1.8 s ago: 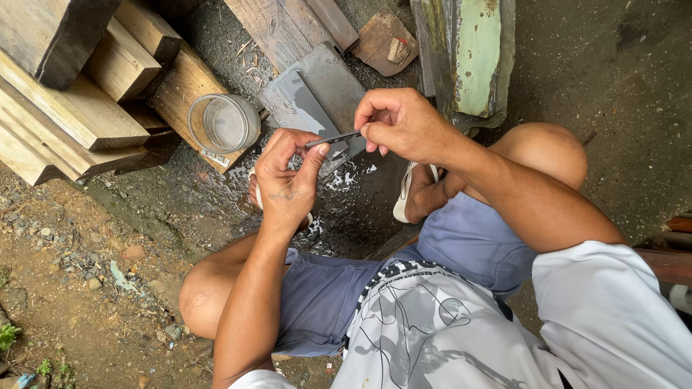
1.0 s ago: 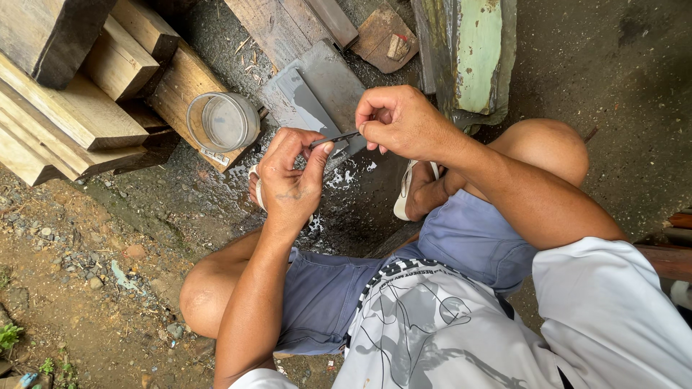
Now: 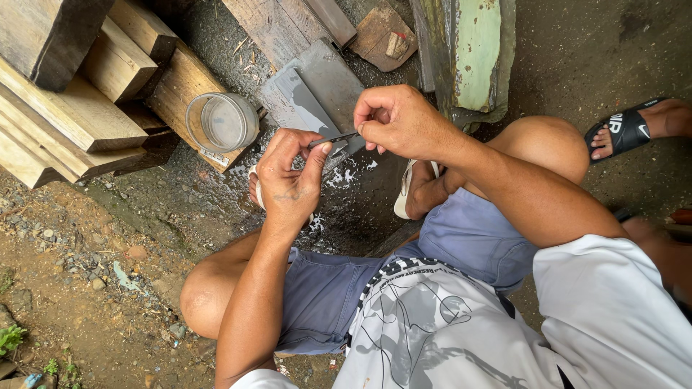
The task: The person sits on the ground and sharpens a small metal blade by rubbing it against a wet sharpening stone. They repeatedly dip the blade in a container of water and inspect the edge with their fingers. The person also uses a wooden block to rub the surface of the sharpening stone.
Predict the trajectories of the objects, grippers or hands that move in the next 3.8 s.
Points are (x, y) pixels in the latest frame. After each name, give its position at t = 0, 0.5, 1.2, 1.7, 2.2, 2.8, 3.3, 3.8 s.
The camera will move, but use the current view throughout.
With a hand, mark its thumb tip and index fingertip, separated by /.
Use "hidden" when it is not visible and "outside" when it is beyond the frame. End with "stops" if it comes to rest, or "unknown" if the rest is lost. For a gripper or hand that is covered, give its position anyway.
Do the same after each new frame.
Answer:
small slotted metal blade: (334, 137) (333, 137) (333, 137) (334, 135) (340, 136) (319, 194) (354, 250) (317, 227)
left hand: (329, 144)/(321, 141) (330, 143)/(321, 142) (327, 145)/(319, 143) (326, 141)/(322, 137) (326, 142)/(321, 136) (317, 193)/(313, 184) (330, 253)/(332, 248) (293, 215)/(305, 210)
right hand: (363, 129)/(361, 131) (362, 130)/(361, 131) (361, 129)/(361, 131) (372, 114)/(360, 131) (374, 119)/(364, 134) (375, 165)/(368, 172) (372, 242)/(365, 266) (326, 227)/(328, 229)

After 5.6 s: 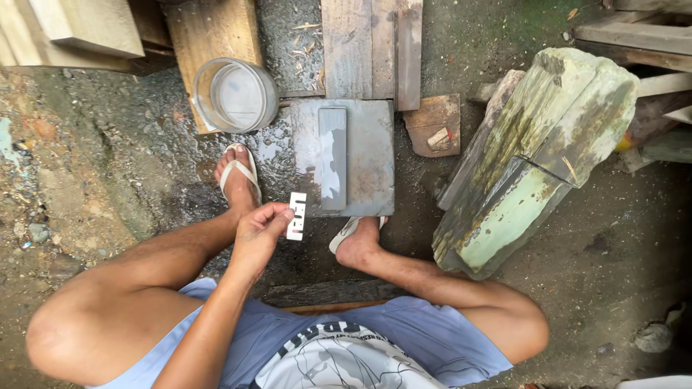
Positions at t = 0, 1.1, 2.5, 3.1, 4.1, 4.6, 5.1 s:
small slotted metal blade: (296, 216) (278, 313) (314, 281) (340, 244) (407, 244) (397, 246) (381, 229)
flat brown wooden block: hidden (335, 292) (331, 314) (343, 291) (391, 289) (382, 293) (369, 279)
narrow blue-grey sharpening stone: (333, 158) (333, 158) (333, 158) (333, 158) (329, 140) (338, 152) (340, 149)
left hand: (292, 210)/(296, 210) (268, 316)/(276, 306) (306, 300)/(309, 284) (307, 249)/(314, 237) (331, 152)/(317, 144) (331, 160)/(332, 163) (351, 172)/(315, 151)
right hand: (590, 41)/outside (353, 308)/(364, 288) (335, 314)/(361, 269) (346, 287)/(375, 252) (394, 284)/(432, 253) (390, 285)/(423, 254) (378, 270)/(407, 236)

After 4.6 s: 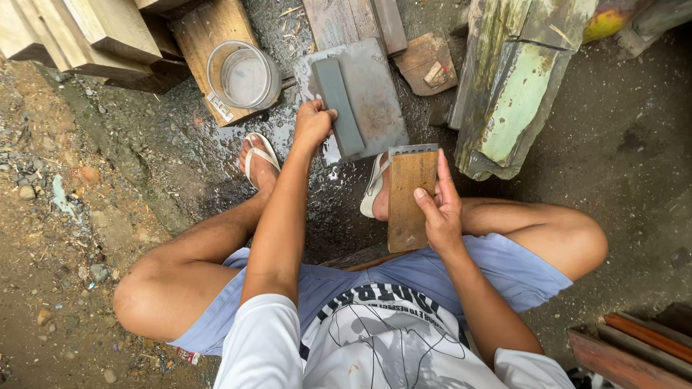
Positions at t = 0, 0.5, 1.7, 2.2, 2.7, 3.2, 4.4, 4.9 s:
small slotted metal blade: (413, 149) (394, 145) (351, 130) (360, 132) (376, 173) (418, 212) (357, 136) (354, 135)
flat brown wooden block: (412, 201) (396, 198) (365, 172) (370, 171) (384, 210) (412, 244) (366, 180) (363, 178)
left hand: (333, 109)/(335, 113) (354, 113)/(317, 105) (339, 163)/(337, 132) (321, 162)/(328, 130) (361, 246)/(370, 230) (410, 289)/(431, 271) (349, 155)/(339, 141) (346, 155)/(337, 144)
right hand: (417, 189)/(441, 150) (402, 184)/(422, 147) (365, 146)/(370, 127) (379, 171)/(391, 129) (401, 202)/(385, 160) (403, 218)/(370, 190) (370, 161)/(376, 139) (362, 158)/(375, 136)

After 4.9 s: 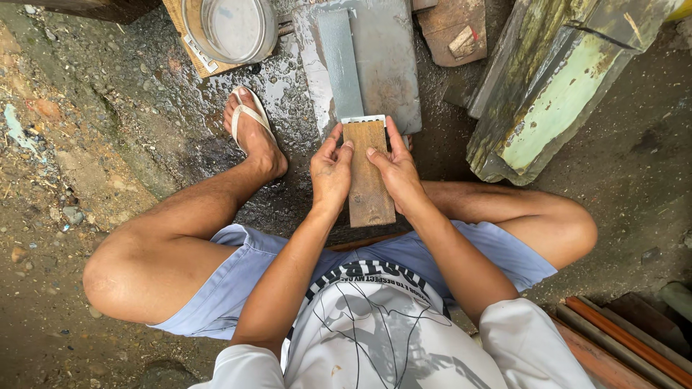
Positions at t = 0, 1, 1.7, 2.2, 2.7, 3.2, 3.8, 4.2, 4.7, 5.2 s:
small slotted metal blade: (363, 119) (360, 128) (358, 95) (356, 111) (349, 73) (358, 109) (360, 112) (361, 115) (363, 119) (358, 72)
flat brown wooden block: (369, 174) (366, 183) (366, 155) (365, 169) (356, 126) (368, 166) (360, 104) (356, 94) (371, 178) (361, 129)
left hand: (351, 145)/(341, 126) (343, 139)/(335, 124) (342, 120)/(334, 106) (339, 113)/(334, 100) (335, 130)/(333, 121) (342, 127)/(333, 113) (335, 106)/(336, 101) (328, 97)/(325, 86) (343, 109)/(338, 93) (336, 104)/(339, 112)
right hand: (370, 152)/(388, 120) (365, 144)/(378, 112) (369, 127)/(379, 97) (366, 113)/(376, 77) (362, 125)/(372, 95) (362, 131)/(374, 99) (362, 136)/(372, 109) (359, 130)/(369, 106) (363, 114)/(378, 78) (359, 104)/(374, 82)

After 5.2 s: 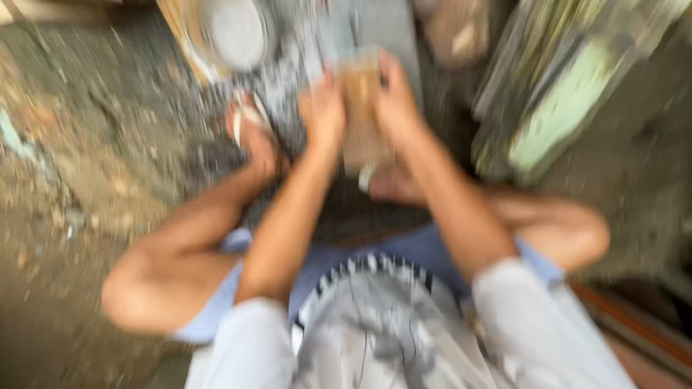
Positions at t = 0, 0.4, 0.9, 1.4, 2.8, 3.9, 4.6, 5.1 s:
small slotted metal blade: (357, 54) (348, 39) (351, 63) (356, 95) (356, 90) (360, 117) (352, 106) (346, 61)
flat brown wooden block: (362, 116) (356, 97) (363, 131) (366, 156) (369, 152) (371, 175) (362, 167) (356, 120)
left hand: (334, 89)/(338, 98) (330, 82)/(336, 81) (334, 87)/(329, 73) (333, 96)/(327, 73) (332, 82)/(325, 65) (332, 68)/(328, 60) (329, 104)/(325, 89) (328, 99)/(324, 88)
right hand: (360, 91)/(375, 65) (360, 95)/(371, 69) (360, 94)/(368, 59) (360, 105)/(371, 64) (359, 85)/(368, 43) (359, 105)/(371, 72) (357, 105)/(366, 65) (356, 93)/(361, 72)

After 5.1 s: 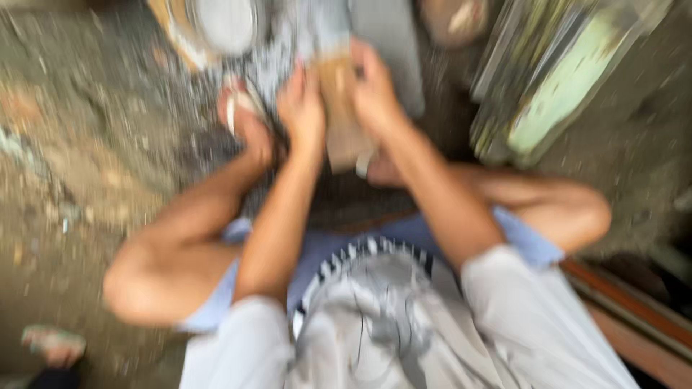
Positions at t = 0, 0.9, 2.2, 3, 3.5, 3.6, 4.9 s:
small slotted metal blade: (329, 52) (326, 62) (329, 82) (342, 95) (353, 69) (356, 64) hidden
flat brown wooden block: (343, 112) (341, 116) (347, 142) (359, 155) (354, 80) (371, 129) (345, 37)
left hand: (314, 92)/(309, 81) (314, 95)/(309, 88) (306, 76)/(295, 58) (331, 105)/(320, 89) (318, 59)/(321, 59) (328, 46)/(320, 28) (317, 59)/(324, 66)
right hand: (341, 85)/(345, 62) (339, 91)/(344, 60) (342, 83)/(349, 53) (358, 106)/(356, 79) (359, 68)/(349, 52) (364, 46)/(352, 26) (358, 51)/(347, 30)

